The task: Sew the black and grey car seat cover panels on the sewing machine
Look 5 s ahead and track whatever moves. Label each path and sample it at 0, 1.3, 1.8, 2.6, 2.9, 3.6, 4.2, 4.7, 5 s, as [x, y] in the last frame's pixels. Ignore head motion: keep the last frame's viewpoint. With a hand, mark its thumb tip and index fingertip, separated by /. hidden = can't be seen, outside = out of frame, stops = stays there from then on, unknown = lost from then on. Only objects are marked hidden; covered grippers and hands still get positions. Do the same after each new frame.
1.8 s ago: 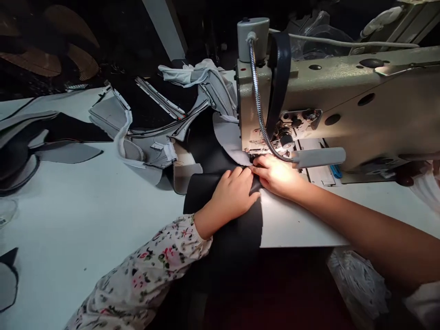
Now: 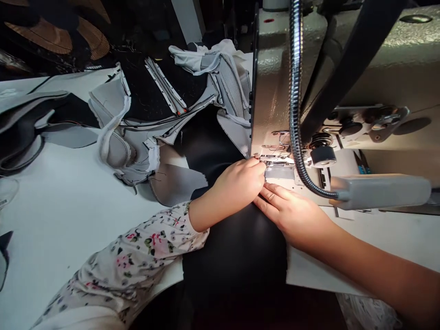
black and grey car seat cover: [192, 147] [192, 145] [191, 142] [160, 190] [161, 182] [163, 170] [171, 161] [173, 158] [175, 160]
left hand: [262, 180]/[256, 184] [260, 176]/[257, 180] [225, 131]/[237, 125] [240, 211]/[245, 202] [242, 205]/[252, 197] [258, 197]/[255, 204] [258, 175]/[257, 179] [256, 181]/[253, 186] [256, 174]/[256, 178]
right hand: [274, 213]/[251, 195] [262, 199]/[251, 190] [264, 228]/[232, 207] [245, 235]/[237, 211] [237, 241]/[232, 221] [236, 234]/[237, 221] [242, 205]/[240, 195] [237, 227]/[237, 211] [242, 214]/[237, 204]

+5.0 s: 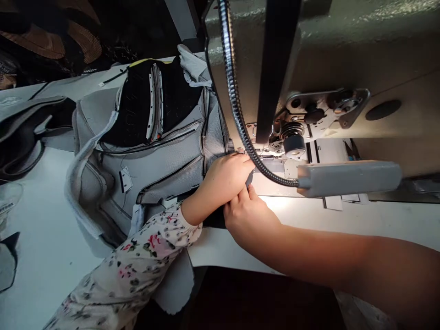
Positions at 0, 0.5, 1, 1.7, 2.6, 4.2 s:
black and grey car seat cover: [164, 158] [156, 160] [161, 174] [154, 180] [161, 165] [166, 167]
left hand: [246, 169]/[247, 173] [207, 159]/[225, 150] [233, 187]/[234, 190] [240, 189]/[244, 187] [241, 167]/[245, 167] [237, 173]/[241, 176]
right hand: [233, 209]/[229, 199] [230, 217]/[221, 200] [230, 231]/[221, 213] [233, 230]/[228, 214] [234, 210]/[228, 194] [215, 237]/[222, 196]

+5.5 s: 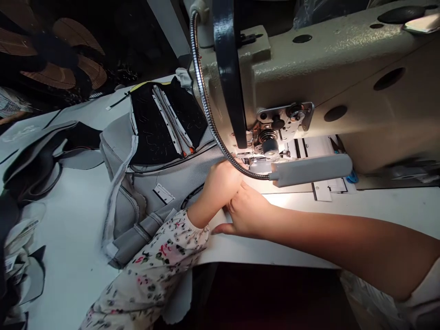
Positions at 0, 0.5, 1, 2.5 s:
black and grey car seat cover: [172, 172] [172, 170] [170, 172] [131, 187]
left hand: [239, 170]/[246, 169] [239, 172]/[241, 178] [240, 166]/[245, 165] [211, 184]/[209, 190]
right hand: [215, 235]/[216, 191] [215, 233]/[218, 190] [216, 227]/[219, 191] [166, 305]/[168, 294]

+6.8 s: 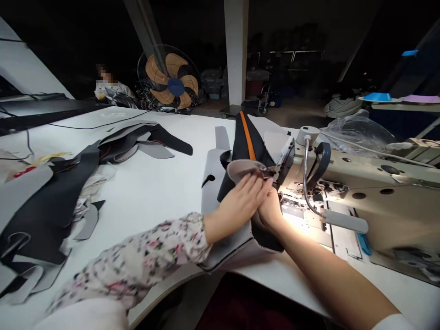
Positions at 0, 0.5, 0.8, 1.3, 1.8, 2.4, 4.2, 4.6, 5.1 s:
left hand: [255, 199]/[272, 186] [246, 175]/[251, 179] [255, 182]/[255, 182] [251, 182]/[258, 179] [249, 182]/[254, 178] [254, 187]/[256, 185] [267, 204]/[269, 205] [272, 207]/[272, 210] [273, 207]/[274, 211]

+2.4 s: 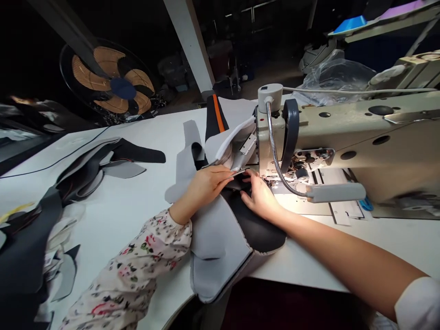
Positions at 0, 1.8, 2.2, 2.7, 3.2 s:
left hand: [233, 178]/[237, 175] [257, 190]/[260, 190] [262, 191]/[264, 194] [264, 192]/[266, 195] [268, 190]/[265, 192]
right hand: [243, 193]/[244, 172] [280, 249]/[246, 232] [272, 242]/[245, 232] [268, 241]/[247, 232] [275, 249]/[253, 233]

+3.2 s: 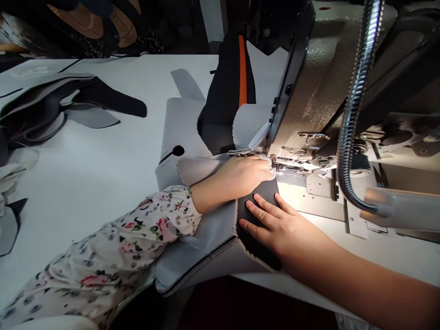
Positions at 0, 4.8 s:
black and grey car seat cover: [220, 163] [226, 132]
left hand: [270, 176]/[264, 177] [261, 169]/[268, 178]
right hand: [263, 245]/[240, 223] [269, 195]/[264, 196]

